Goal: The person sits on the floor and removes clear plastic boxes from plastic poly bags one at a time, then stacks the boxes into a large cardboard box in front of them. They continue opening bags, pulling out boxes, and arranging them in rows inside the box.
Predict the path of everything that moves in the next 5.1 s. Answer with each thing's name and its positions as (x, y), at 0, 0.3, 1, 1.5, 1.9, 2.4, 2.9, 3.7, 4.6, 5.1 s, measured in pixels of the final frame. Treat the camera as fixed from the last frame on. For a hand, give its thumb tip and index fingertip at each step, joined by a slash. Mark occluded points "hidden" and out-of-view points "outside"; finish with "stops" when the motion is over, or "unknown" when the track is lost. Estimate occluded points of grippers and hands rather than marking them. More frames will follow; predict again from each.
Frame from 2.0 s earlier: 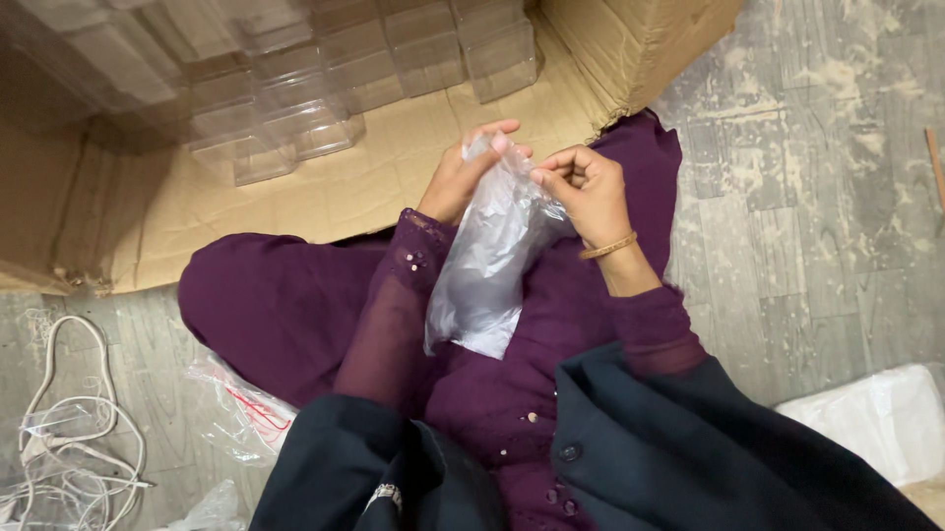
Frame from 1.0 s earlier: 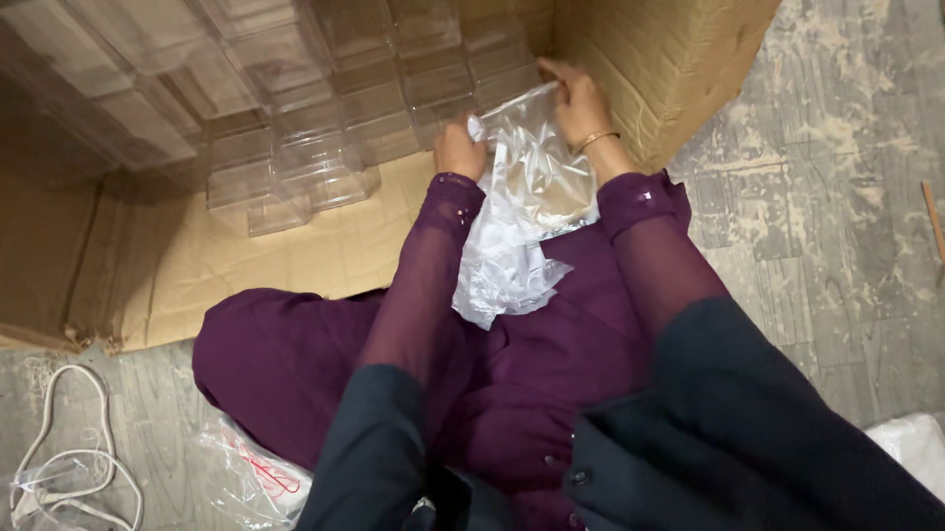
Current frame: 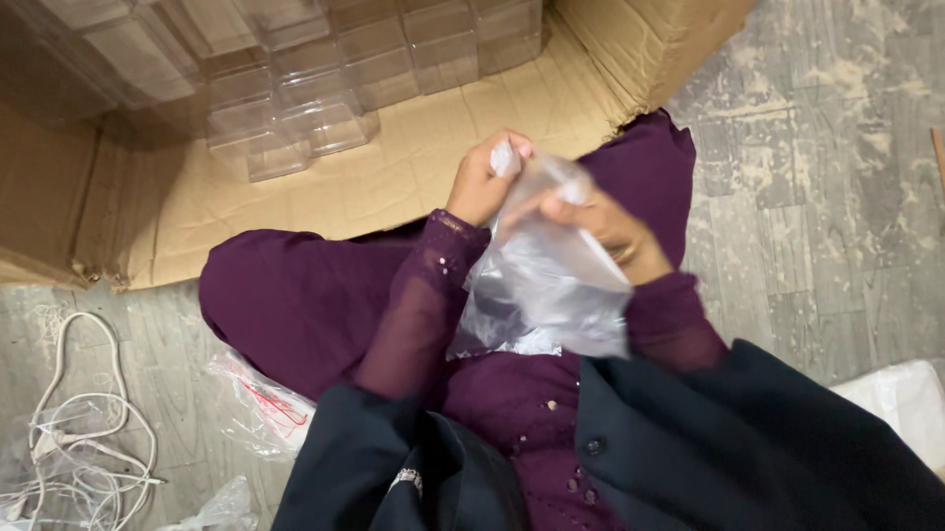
bunch of clear poly bags: (495, 317) (523, 260) (506, 260) (484, 258) (430, 250) (455, 261) (474, 285) (474, 276) (465, 287) (464, 289)
clear poly bag: (549, 265) (737, 221) hidden hidden hidden hidden hidden hidden hidden hidden
clear plastic box: (549, 280) (738, 224) hidden hidden hidden hidden hidden hidden hidden hidden
clear poly bag: hidden hidden (587, 253) (553, 252) (428, 142) (451, 150) (474, 165) (722, 238) hidden hidden
clear plastic box: (334, 127) (334, 127) (334, 127) (334, 127) (372, 140) (411, 153) (461, 172) (721, 239) hidden hidden
clear poly bag: hidden hidden hidden hidden hidden hidden hidden (495, 156) (474, 172) (456, 192)
left hand: (521, 152)/(524, 152) (513, 157)/(512, 128) (524, 183)/(531, 127) (465, 176)/(479, 175) (339, 135)/(321, 134) (380, 138)/(379, 122) (434, 155)/(433, 141) (435, 180)/(416, 165) (432, 158)/(430, 136) (401, 161)/(412, 154)
right hand: (572, 201)/(541, 211) (776, 160)/(762, 180) (569, 173)/(565, 142) (542, 153)/(540, 177) (406, 103)/(399, 101) (446, 114)/(437, 92) (502, 143)/(488, 135) (761, 182)/(768, 196) (487, 131)/(482, 134) (454, 124)/(444, 110)

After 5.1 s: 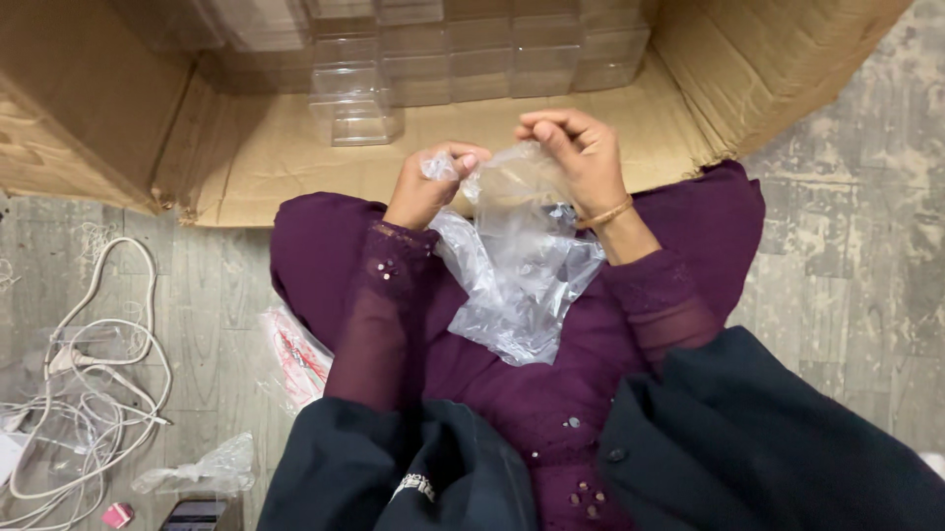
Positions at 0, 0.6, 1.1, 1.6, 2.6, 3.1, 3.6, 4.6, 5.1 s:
bunch of clear poly bags: (505, 295) (510, 281) (467, 283) (424, 181) (505, 298) (522, 280) (522, 267) (528, 280) (516, 301)
clear poly bag: (520, 199) (475, 193) (502, 176) (423, 109) (546, 231) (764, 268) hidden hidden hidden
clear plastic box: (362, 121) (362, 121) (362, 121) (386, 114) (544, 252) (766, 272) hidden hidden hidden
left hand: (473, 158)/(484, 154) (459, 151)/(468, 141) (395, 143)/(392, 155) (353, 104)/(349, 103) (540, 142)/(536, 147) (554, 164)/(568, 151) (542, 147)/(561, 132) (548, 152)/(555, 138) (506, 119)/(503, 133)
right hand: (538, 133)/(529, 118) (489, 146)/(489, 135) (523, 105)/(506, 122) (404, 83)/(392, 69) (559, 179)/(521, 197) (812, 227)/(809, 250) (726, 135)/(723, 122) (583, 169)/(579, 159) (634, 128)/(617, 145)

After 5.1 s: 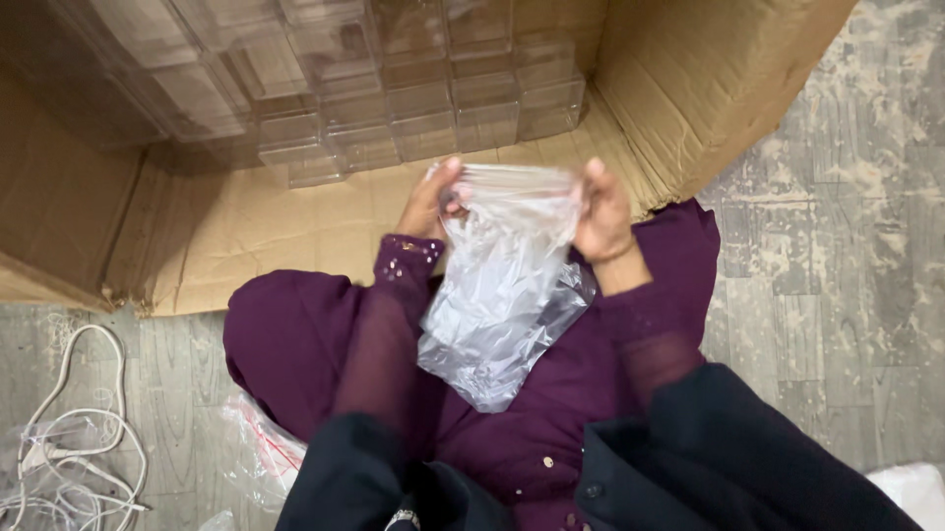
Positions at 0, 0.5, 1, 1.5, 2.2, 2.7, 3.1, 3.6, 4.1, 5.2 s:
bunch of clear poly bags: (495, 339) (501, 333) (501, 333) (469, 332) (500, 313) (503, 325) (485, 346) (485, 346) (485, 346) (505, 315)
clear poly bag: (509, 236) (482, 185) (492, 203) (559, 313) (772, 145) hidden hidden hidden hidden hidden
clear plastic box: (487, 124) (485, 127) (495, 210) (559, 332) (774, 149) hidden hidden hidden hidden hidden
clear poly bag: hidden hidden hidden hidden hidden hidden (518, 305) (450, 173) (518, 260) (739, 311)
clear plastic box: (425, 136) (425, 136) (425, 136) (425, 136) (425, 136) (425, 136) (425, 136) (435, 126) (489, 223) (739, 311)
left hand: (464, 165)/(463, 177) (457, 133)/(454, 96) (469, 205)/(477, 194) (532, 204)/(536, 202) (528, 209)/(541, 203) (530, 203)/(537, 202) (469, 212)/(475, 228) (393, 137)/(392, 106) (443, 203)/(457, 208) (503, 231)/(500, 224)
right hand: (586, 167)/(572, 184) (532, 143)/(519, 107) (541, 190)/(537, 186) (574, 268)/(555, 272) (825, 170)/(821, 165) (532, 228)/(531, 222) (566, 208)/(559, 242) (466, 108)/(453, 85) (517, 188)/(511, 184) (787, 252)/(791, 260)

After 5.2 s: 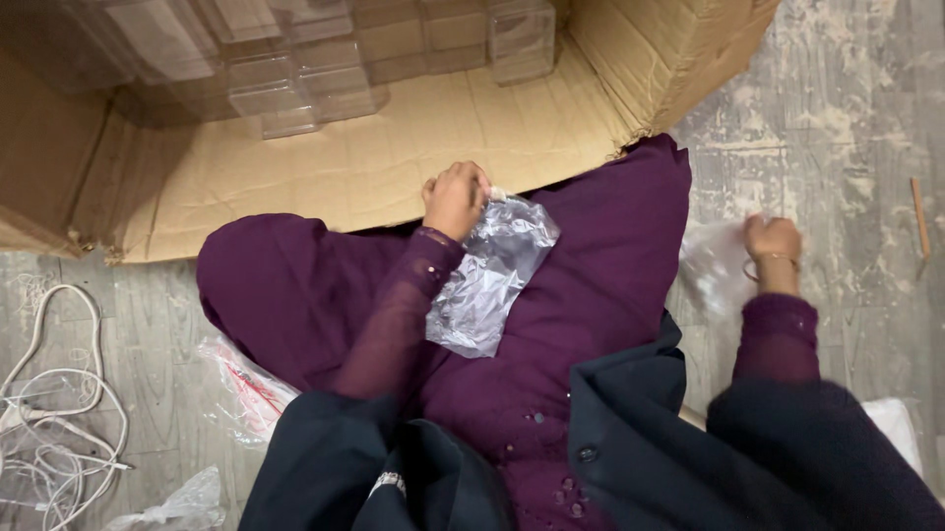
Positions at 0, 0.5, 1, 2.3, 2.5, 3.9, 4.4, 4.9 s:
bunch of clear poly bags: (487, 273) (482, 262) (474, 299) (474, 299) (474, 299) (474, 299) hidden hidden
clear poly bag: (716, 265) (822, 22) (822, 22) hidden hidden hidden hidden hidden
clear plastic box: (716, 265) (822, 22) (822, 22) hidden hidden hidden hidden hidden
clear poly bag: hidden hidden (470, 201) (527, 123) (532, 110) (523, 257) (708, 232) hidden
clear plastic box: (521, 46) (521, 46) (521, 46) (519, 42) (522, 58) (526, 262) (709, 232) hidden
clear poly bag: hidden hidden hidden hidden hidden hidden (464, 307) (496, 205)
left hand: (485, 190)/(481, 183) (481, 156)/(481, 145) (465, 152)/(489, 161) (489, 68)/(491, 73) (489, 54)/(488, 58) (517, 160)/(519, 157) (496, 228)/(505, 227) (452, 133)/(468, 142)
right hand: (762, 207)/(766, 216) (570, 168)/(573, 133) (464, 253)/(456, 252) (558, 36)/(549, 31) (558, 29)/(542, 6) (545, 194)/(520, 190) (759, 193)/(753, 198) (683, 112)/(673, 97)

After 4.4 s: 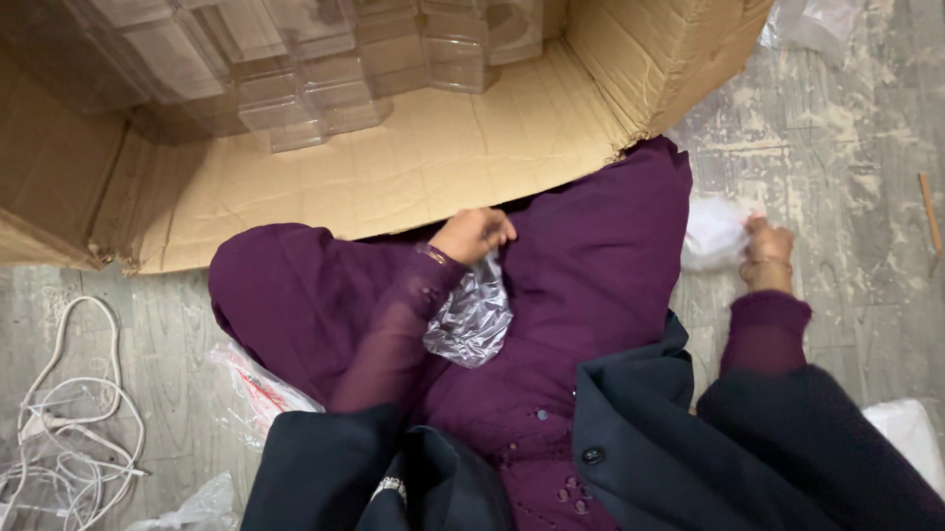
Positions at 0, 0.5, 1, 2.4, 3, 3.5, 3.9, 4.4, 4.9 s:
clear poly bag: (470, 313) (497, 210) (484, 197) (450, 230) (407, 164) (429, 179) (454, 201) (461, 219) (747, 152)
clear plastic box: (345, 108) (345, 108) (345, 108) (345, 108) (362, 93) (400, 115) (441, 160) (458, 212) (763, 167)
left hand: (500, 234)/(509, 232) (452, 141)/(468, 149) (432, 138)/(440, 136) (399, 165)/(415, 169) (336, 112)/(330, 103) (370, 120)/(367, 106) (404, 146)/(418, 145) (434, 141)/(439, 125) (457, 205)/(436, 168)
right hand: (765, 192)/(759, 198) (681, 114)/(671, 99) (511, 154)/(513, 149) (445, 155)/(440, 160) (393, 64)/(386, 57) (433, 104)/(420, 85) (467, 121)/(461, 115) (465, 140)/(444, 158) (811, 159)/(787, 149)

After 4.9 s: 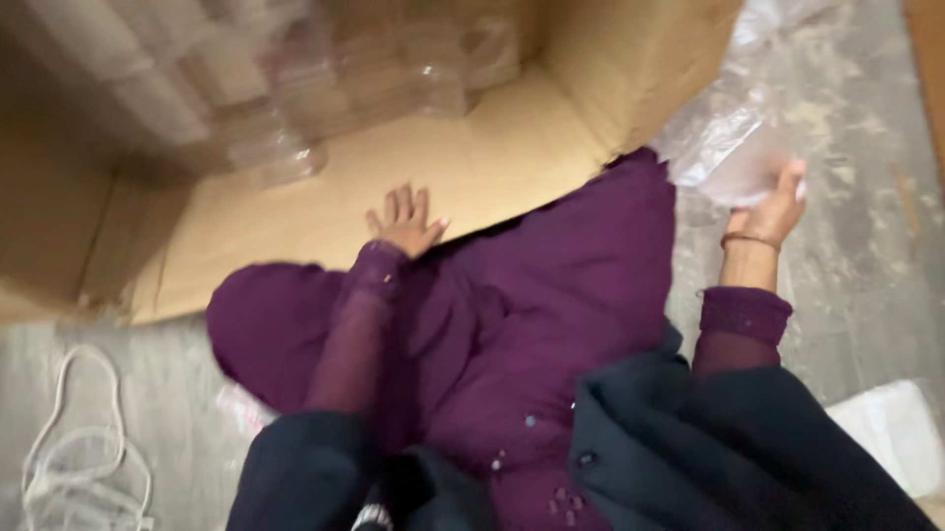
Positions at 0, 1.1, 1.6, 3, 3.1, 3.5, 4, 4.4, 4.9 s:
clear plastic box: (450, 8) (450, 8) (451, 35) (537, 62) (552, 56) (469, 119) (464, 124) hidden hidden
clear plastic box: (288, 159) (274, 147) (325, 140) (367, 134) (367, 134) (373, 141) (381, 151) (369, 144) (369, 144)
clear plastic box: hidden hidden (262, 84) (283, 77) (272, 82) (272, 125) (293, 170) (295, 158) (332, 152)
clear plastic box: hidden hidden hidden hidden hidden hidden (324, 25) (329, 21) (488, 122)
left hand: (448, 222)/(424, 187) (321, 176)/(297, 154) (337, 166)/(290, 111) (364, 60)/(316, 19) (368, 59)/(304, 16) (371, 100)/(312, 55) (376, 170)/(333, 131) (302, 147)/(228, 109) (322, 144)/(266, 127)
right hand: (788, 154)/(764, 145) (440, 61)/(446, 3) (447, 49)/outside (538, 59)/(554, 3) (550, 70)/(566, 11) (472, 117)/(467, 64) (475, 136)/(478, 68) (336, 97)/outside (483, 138)/(471, 79)

